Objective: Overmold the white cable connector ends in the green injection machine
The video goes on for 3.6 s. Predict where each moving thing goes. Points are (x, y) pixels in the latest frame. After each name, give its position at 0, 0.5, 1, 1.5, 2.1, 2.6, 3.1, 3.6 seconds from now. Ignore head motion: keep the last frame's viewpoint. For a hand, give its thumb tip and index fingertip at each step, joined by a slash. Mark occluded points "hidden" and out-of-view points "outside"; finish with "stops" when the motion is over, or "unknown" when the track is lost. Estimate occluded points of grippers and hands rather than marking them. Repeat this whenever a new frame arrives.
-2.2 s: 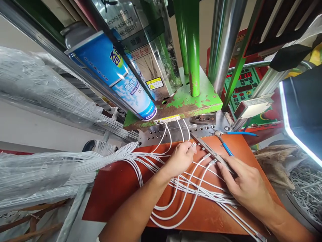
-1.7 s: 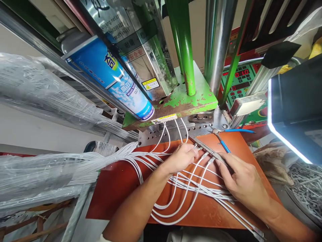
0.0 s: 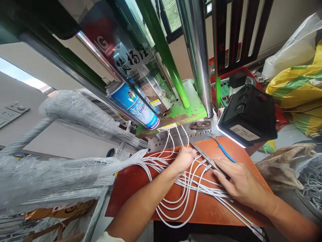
bunch of white cables: (174, 141) (174, 141) (174, 141) (174, 141) (174, 141) (176, 142) (178, 136) (178, 138)
bunch of white cables: (184, 197) (186, 206) (189, 206) (189, 208) (183, 199) (185, 196) stops
left hand: (198, 151)/(195, 160) (199, 160)/(196, 162) (200, 166)/(200, 170) (201, 165)/(202, 167) (200, 158)/(196, 161) (169, 135)/(169, 133) (175, 128)/(183, 129) (170, 130)/(181, 131)
right hand: (216, 172)/(214, 173) (214, 168)/(211, 163) (213, 168)/(211, 168) (213, 171)/(211, 170) (213, 164)/(213, 161) (203, 144)/(199, 136) unknown

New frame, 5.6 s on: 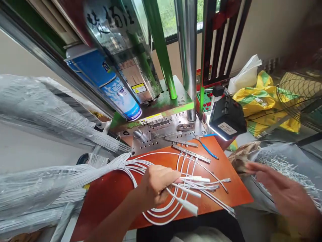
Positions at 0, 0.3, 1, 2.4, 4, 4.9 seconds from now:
bunch of white cables: (176, 202) (176, 202) (176, 202) (166, 150) (165, 143) (165, 143)
bunch of white cables: hidden hidden hidden hidden (186, 183) (179, 180)
left hand: (176, 182)/(179, 186) (174, 184)/(179, 179) (163, 181)/(160, 163) (161, 132)/(161, 124) (125, 218)/(131, 196) (158, 167)/(153, 148)

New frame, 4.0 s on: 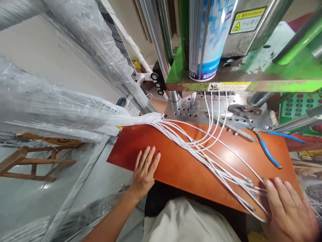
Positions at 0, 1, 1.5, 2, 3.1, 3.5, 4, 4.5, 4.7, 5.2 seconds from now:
metal connector holder bar: (239, 132) (239, 132) (239, 132) (239, 132) (233, 128) (238, 142) (233, 142) (238, 139) (234, 141) (238, 140)
bunch of white cables: (221, 171) (212, 165) (218, 173) (177, 181) (202, 169) (202, 173) (200, 175) (201, 174) (201, 174) (203, 171)
left hand: (149, 168)/(160, 155) (192, 142)/(192, 120) (226, 151)/(234, 146) (220, 232)/(205, 224) (244, 143)/(237, 148) (240, 149)/(228, 155) (235, 149)/(229, 156) unknown

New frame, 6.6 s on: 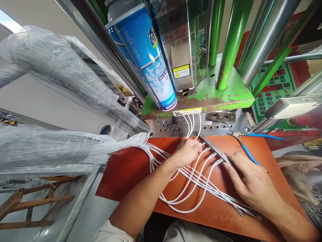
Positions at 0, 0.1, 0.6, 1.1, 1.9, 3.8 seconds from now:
bunch of white cables: (192, 126) (192, 126) (192, 126) (192, 126) (192, 126) (186, 132)
bunch of white cables: (191, 188) (191, 188) (193, 191) (192, 193) (190, 198) (189, 204)
left hand: (202, 146)/(200, 153) (204, 146)/(200, 155) (200, 146)/(199, 156) (198, 156)/(198, 162) (205, 163)/(204, 167) (192, 103)/(195, 112)

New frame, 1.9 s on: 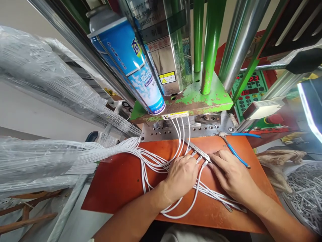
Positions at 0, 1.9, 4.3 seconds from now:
bunch of white cables: (181, 136) (175, 135) (224, 228)
bunch of white cables: (182, 200) (180, 207) (180, 207)
left hand: (196, 164)/(195, 168) (180, 107)/(184, 115) (192, 186)/(209, 184)

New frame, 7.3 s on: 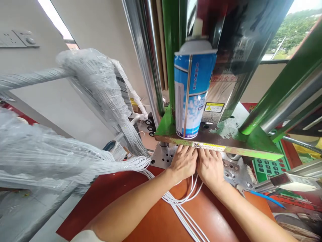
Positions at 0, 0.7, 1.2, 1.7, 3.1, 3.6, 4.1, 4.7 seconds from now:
bunch of white cables: (192, 187) (197, 175) stops
bunch of white cables: hidden hidden hidden hidden hidden hidden outside (186, 239)
left hand: (196, 157)/(197, 152) (128, 241)/(139, 222) unknown

